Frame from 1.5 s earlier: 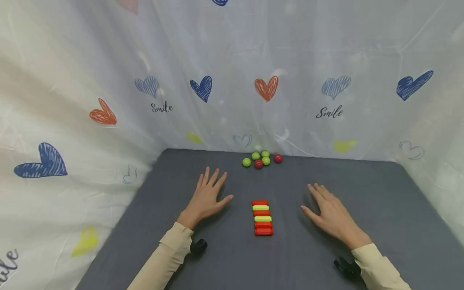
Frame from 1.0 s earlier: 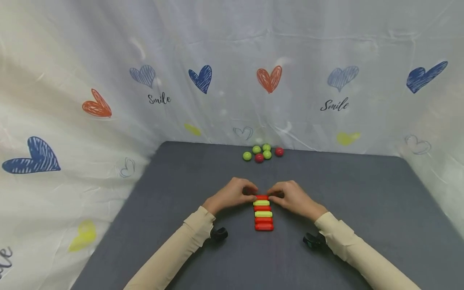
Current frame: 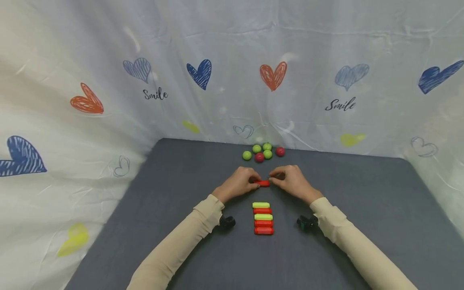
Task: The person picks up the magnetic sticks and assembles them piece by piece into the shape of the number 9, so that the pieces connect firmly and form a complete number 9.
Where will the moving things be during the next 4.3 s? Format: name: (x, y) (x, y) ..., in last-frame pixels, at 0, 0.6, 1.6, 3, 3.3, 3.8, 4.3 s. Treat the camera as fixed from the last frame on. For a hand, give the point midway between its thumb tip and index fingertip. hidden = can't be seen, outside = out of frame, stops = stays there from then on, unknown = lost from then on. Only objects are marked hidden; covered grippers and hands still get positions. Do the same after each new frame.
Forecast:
red magnetic stick: (262, 184) (263, 181) (265, 179) (265, 178) (268, 177) (268, 173) (266, 172)
red magnetic ball: (280, 151) (280, 152) (276, 179) (277, 179) (280, 177) (281, 173) (279, 171)
green magnetic ball: (247, 155) (247, 155) (247, 155) (247, 155) (247, 155) (247, 155) (253, 168)
left hand: (260, 184) (260, 181) (261, 179) (260, 177) (246, 161) (250, 156) (255, 168)
right hand: (269, 176) (276, 151) (272, 180) (269, 180) (272, 178) (273, 175) (270, 173)

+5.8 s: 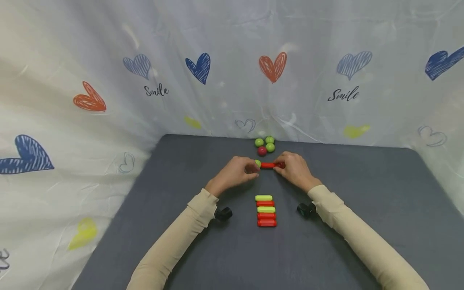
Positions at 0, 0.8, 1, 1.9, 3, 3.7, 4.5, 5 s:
yellow-green magnetic stick: (264, 197) (263, 195) (260, 187) (255, 175) stops
green magnetic ball: (270, 147) (270, 147) (270, 147) (270, 147) (270, 147) (269, 147) (263, 182) (255, 186)
left hand: (258, 174) (262, 197) (258, 189) (255, 175) stops
right hand: (272, 167) (272, 166) (272, 166) (272, 166) (273, 153) (266, 148) (261, 183) (254, 187)

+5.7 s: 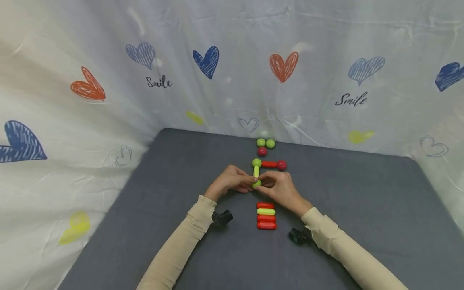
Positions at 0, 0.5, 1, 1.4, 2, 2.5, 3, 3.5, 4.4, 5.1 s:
red magnetic stick: (265, 205) (265, 205) (265, 206) (268, 200) (271, 187) stops
left hand: (255, 181) (255, 182) (255, 183) (255, 183) (255, 183) (255, 183) (255, 184) (254, 167) (263, 165) (262, 164)
right hand: (254, 185) (260, 191) (263, 206) (266, 202) (268, 189) (267, 186) (267, 187) stops

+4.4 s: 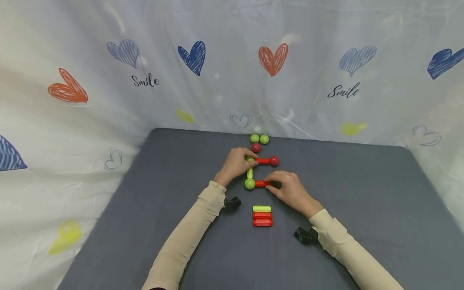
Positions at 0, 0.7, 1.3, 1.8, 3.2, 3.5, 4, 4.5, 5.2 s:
yellow-green magnetic stick: (262, 209) (262, 209) (262, 210) (263, 203) (275, 172) stops
left hand: (257, 161) (256, 161) (256, 161) (256, 161) (256, 161) (252, 160) (257, 187) stops
right hand: (263, 186) (264, 186) (256, 210) (258, 205) (275, 169) (274, 169) (273, 169) (275, 169) (252, 149)

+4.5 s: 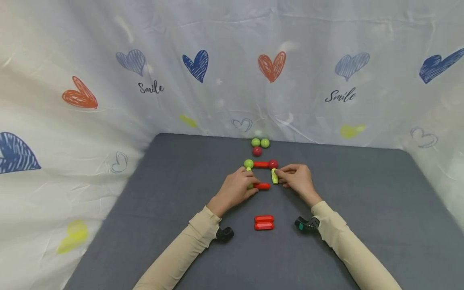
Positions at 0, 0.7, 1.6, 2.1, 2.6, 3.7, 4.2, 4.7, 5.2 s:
red magnetic ball: (257, 151) (256, 151) (267, 152) (276, 187) stops
right hand: (276, 171) (253, 152) (264, 157) (273, 189) (274, 190) (273, 176) (272, 174) (265, 206) (259, 222)

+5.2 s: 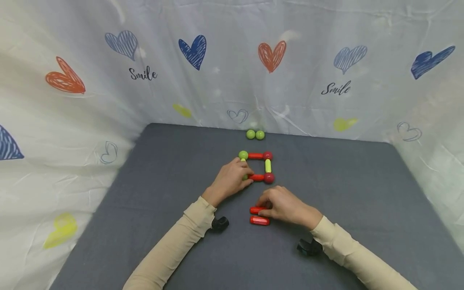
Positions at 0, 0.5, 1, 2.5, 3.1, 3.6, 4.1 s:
red magnetic stick: (259, 211) (269, 200) (271, 189) stops
right hand: (255, 212) (268, 200) (270, 189) (269, 186) unknown

